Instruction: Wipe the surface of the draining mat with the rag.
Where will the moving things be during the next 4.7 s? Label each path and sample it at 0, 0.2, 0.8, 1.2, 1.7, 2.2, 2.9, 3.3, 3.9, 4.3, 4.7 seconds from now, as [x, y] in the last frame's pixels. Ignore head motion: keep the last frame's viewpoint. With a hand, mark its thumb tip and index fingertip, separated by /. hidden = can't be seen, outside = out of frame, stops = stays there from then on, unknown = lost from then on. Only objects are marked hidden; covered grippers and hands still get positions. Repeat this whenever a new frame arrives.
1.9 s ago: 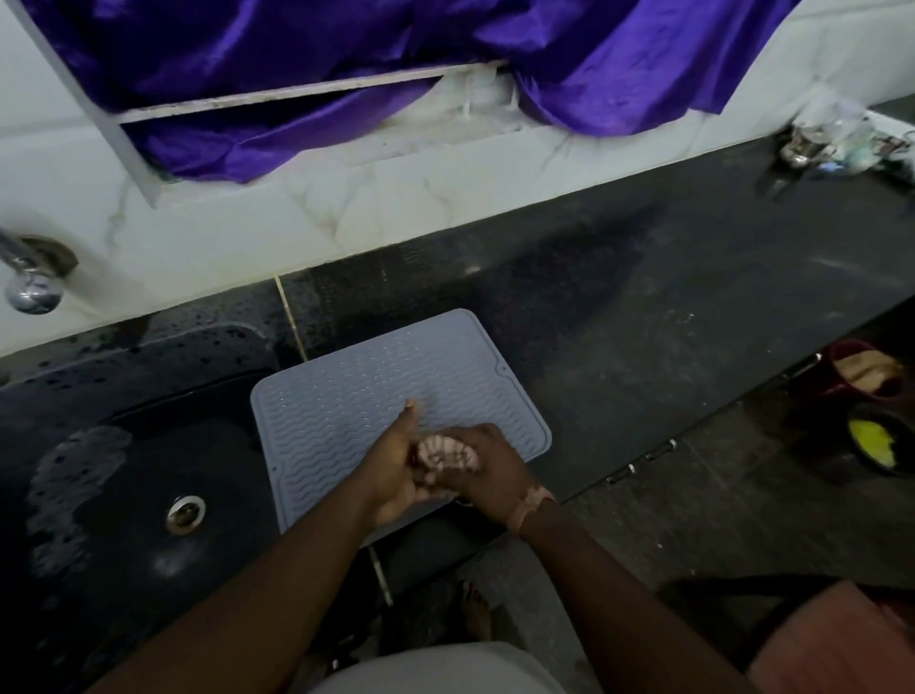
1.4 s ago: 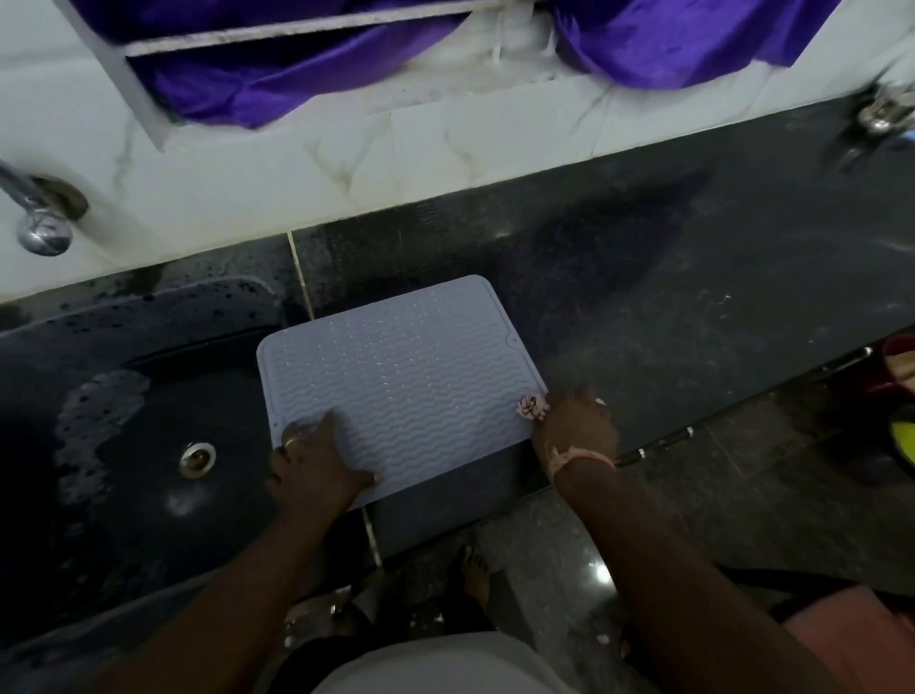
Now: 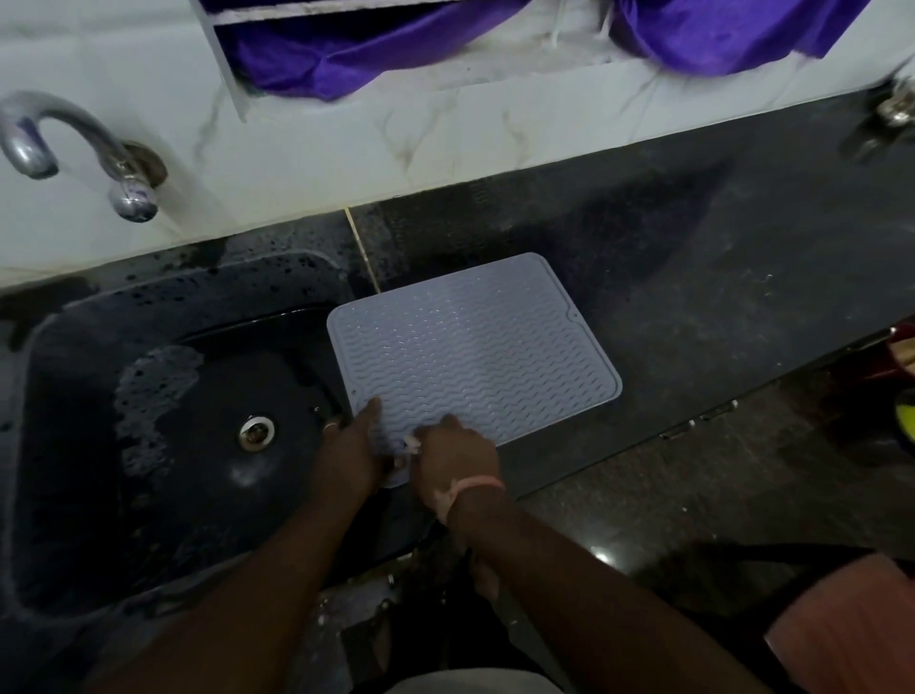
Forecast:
checked rag: [410, 448] [552, 367] [439, 389] [366, 446] [465, 392] [537, 346] [546, 317] [377, 377] [548, 359] [570, 356] [569, 343]
grey ribbed draining mat: [469, 361] [468, 363] [469, 364] [466, 365] [468, 366] [470, 364] [472, 359] [469, 358] [464, 363] [477, 359] [492, 356]
left hand: [399, 437]/[370, 406] [395, 454]/[357, 403] [354, 461]/[377, 443] [365, 450]/[386, 434] [376, 444]/[385, 431] [367, 395]/[378, 391] [335, 377]/[371, 385] [326, 370]/[369, 380] [342, 365]/[371, 369] [360, 380]/[369, 368] [380, 384]/[383, 372]
right hand: [415, 449]/[423, 447] [554, 366]/[561, 382] [439, 387]/[449, 408] [364, 451]/[379, 448] [468, 392]/[477, 405] [537, 340]/[541, 361] [549, 314]/[555, 323] [375, 376]/[380, 380] [539, 315]/[565, 313] [566, 311]/[580, 317] [569, 301]/[600, 293]

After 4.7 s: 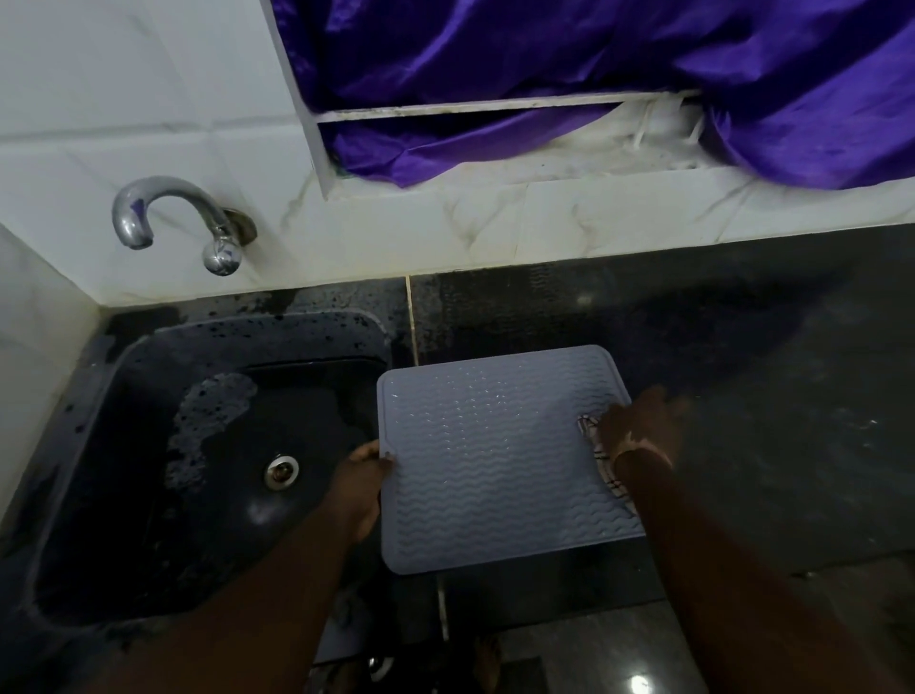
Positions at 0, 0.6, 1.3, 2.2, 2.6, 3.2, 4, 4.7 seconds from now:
checked rag: [602, 458] [512, 472] [534, 473] [435, 506] [564, 492] [616, 428] [620, 384] [469, 449]
left hand: [393, 461]/[400, 448] [395, 477]/[389, 444] [400, 479]/[381, 435] [394, 495]/[407, 475] [393, 490]/[404, 476] [403, 483]/[408, 452] [434, 497]/[424, 425] [435, 410]/[447, 426]
right hand: [608, 412]/[646, 409] [523, 475]/[527, 458] [541, 479]/[545, 473] [431, 511]/[443, 516] [565, 489]/[573, 492] [604, 433]/[605, 437] [616, 401]/[621, 382] [483, 409]/[472, 404]

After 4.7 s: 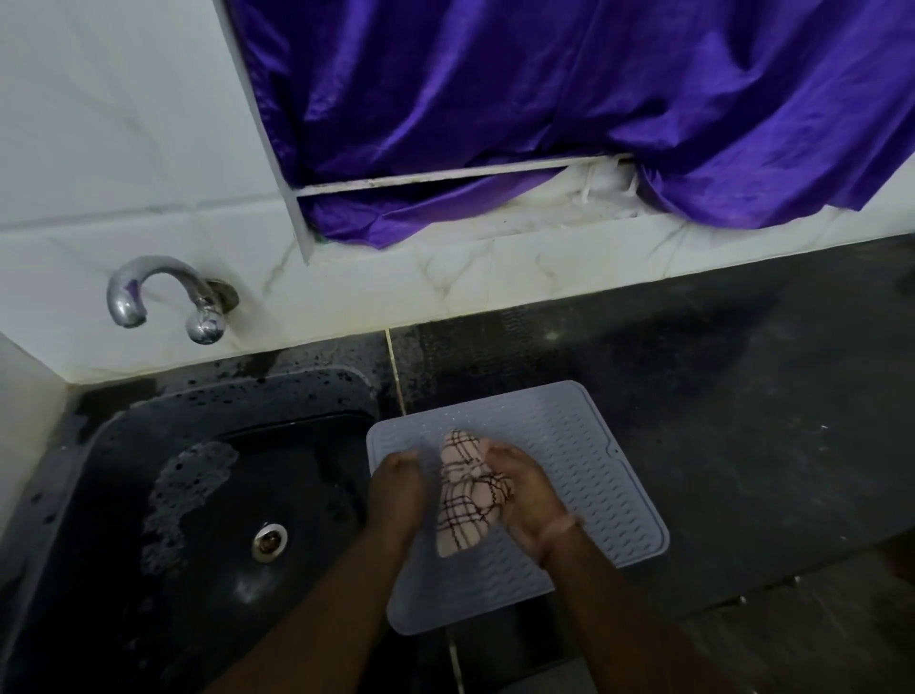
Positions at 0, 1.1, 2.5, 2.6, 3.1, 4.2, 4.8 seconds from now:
checked rag: [467, 492] [513, 491] [547, 359] [589, 357] [433, 414] [473, 376] [410, 413]
left hand: [430, 457]/[443, 471] [507, 483]/[508, 464] [430, 492]/[406, 415] [417, 496]/[393, 418] [405, 491]/[391, 421] [411, 491]/[375, 425] [408, 482]/[387, 445]
right hand: [477, 451]/[465, 448] [509, 533]/[551, 427] [550, 372]/[553, 383] [574, 369]/[575, 362] [404, 429]/[417, 430] [469, 361]/[478, 401] [381, 434]/[392, 436]

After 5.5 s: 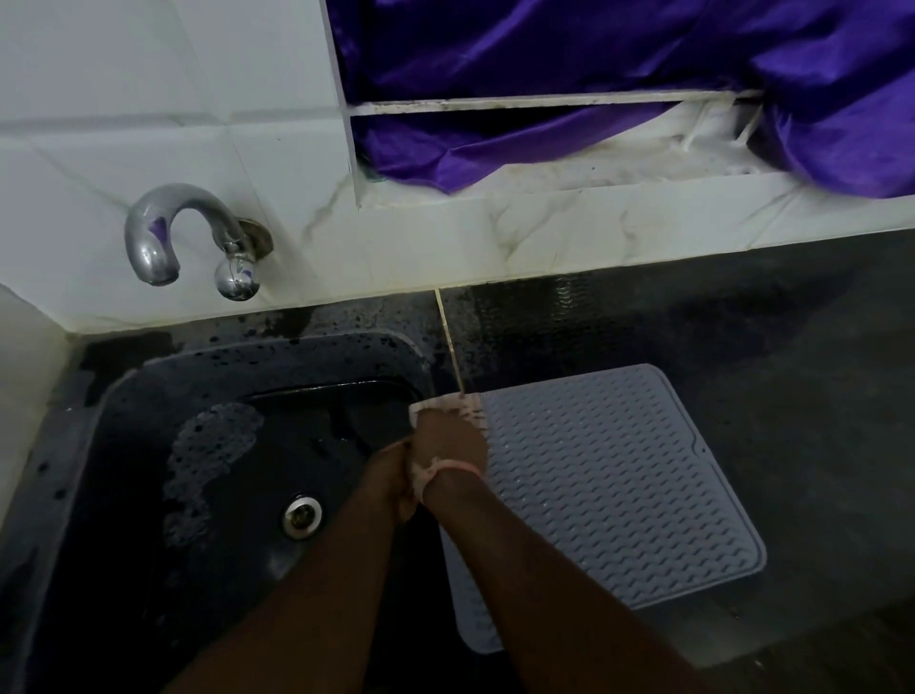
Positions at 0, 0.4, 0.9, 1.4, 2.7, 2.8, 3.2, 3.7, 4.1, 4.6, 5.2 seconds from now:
checked rag: [450, 409] [629, 362] [473, 418] [619, 430] [693, 426] [699, 435] [477, 517] [621, 458] [474, 550] [730, 514] [533, 617]
grey ribbed draining mat: [579, 497] [579, 498] [582, 500] [579, 500] [582, 498] [586, 499] [591, 499] [598, 509] [584, 510] [575, 510] [592, 523]
left hand: [420, 448]/[438, 451] [429, 455]/[443, 438] [439, 445]/[453, 437] [465, 497]/[438, 442] [464, 528]/[443, 481] [464, 531]/[441, 515] [456, 545]/[466, 535] [472, 548]/[476, 515] [459, 552]/[469, 521] [480, 620]/[464, 551] [480, 600]/[480, 567]
right hand: [427, 427]/[427, 431] [614, 374]/[606, 357] [461, 408]/[461, 434] [587, 445]/[594, 433] [696, 417]/[677, 430] [682, 446]/[674, 430] [456, 558]/[447, 527] [594, 482]/[591, 456] [483, 572]/[462, 538] [713, 520]/[711, 509] [524, 633]/[525, 617]

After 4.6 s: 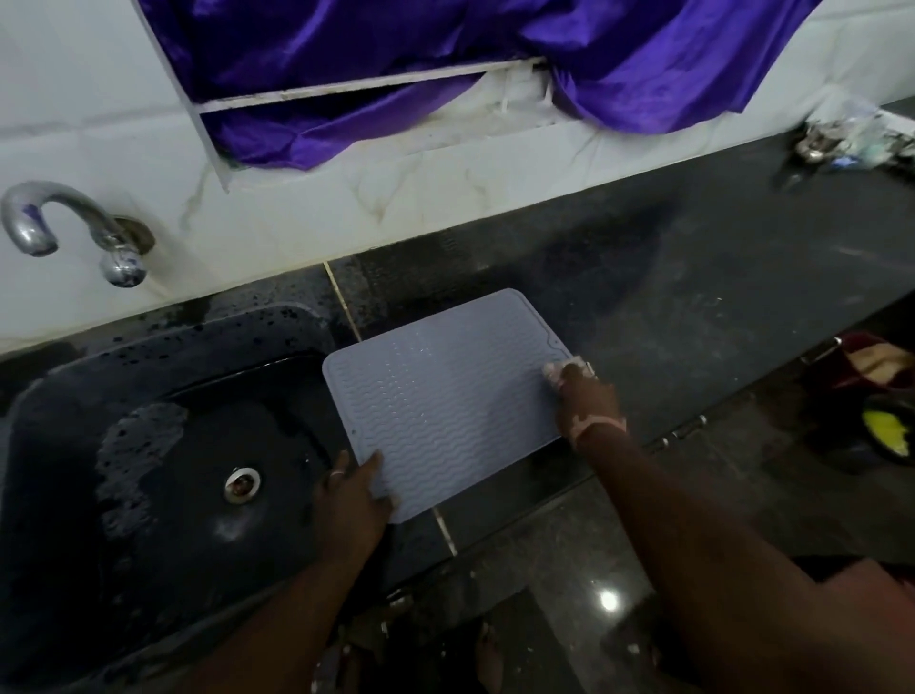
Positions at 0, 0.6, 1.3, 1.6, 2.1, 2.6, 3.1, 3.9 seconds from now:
checked rag: [566, 372] [419, 466] [566, 448] [597, 414] [514, 455] [425, 492] [416, 488] [464, 457]
left hand: [395, 499]/[376, 455] [384, 473]/[383, 454] [541, 446]/[555, 449] [466, 467]/[464, 427] [432, 479]/[435, 441] [390, 496]/[378, 465] [387, 500]/[369, 479] [372, 496]/[375, 456]
right hand: [553, 378]/[557, 375] [411, 475]/[416, 471] [549, 445]/[551, 435] [596, 416]/[599, 416] [515, 458]/[515, 457] [425, 508]/[429, 494] [415, 510]/[423, 491] [471, 479]/[472, 464]

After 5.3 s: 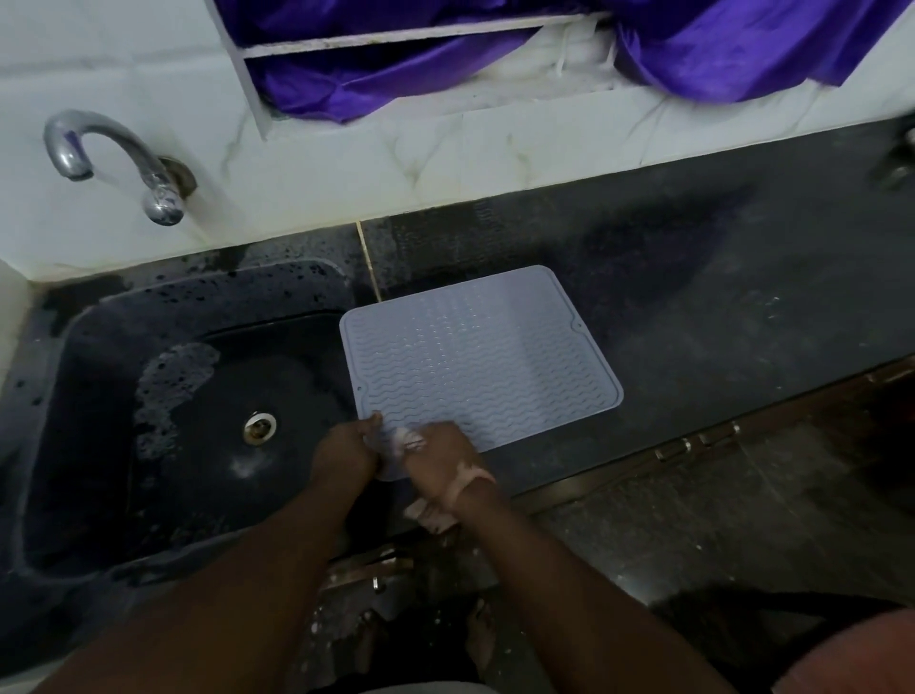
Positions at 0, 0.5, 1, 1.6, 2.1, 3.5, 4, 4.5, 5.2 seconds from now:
checked rag: [407, 442] [527, 392] [569, 378] [461, 405] [416, 433] [565, 359] [395, 420] [469, 396] [482, 377]
left hand: [379, 430]/[381, 420] [374, 446]/[379, 416] [381, 438]/[371, 416] [361, 438]/[357, 426] [374, 433]/[367, 423] [377, 419]/[370, 414] [374, 429]/[373, 416] [372, 423]/[366, 416] [372, 420]/[371, 410]
right hand: [404, 447]/[411, 463] [525, 410]/[535, 405] [567, 395]/[577, 387] [463, 409]/[461, 425] [414, 452]/[423, 433] [561, 372]/[576, 371] [393, 439]/[395, 426] [465, 415]/[478, 402] [481, 395]/[494, 380]

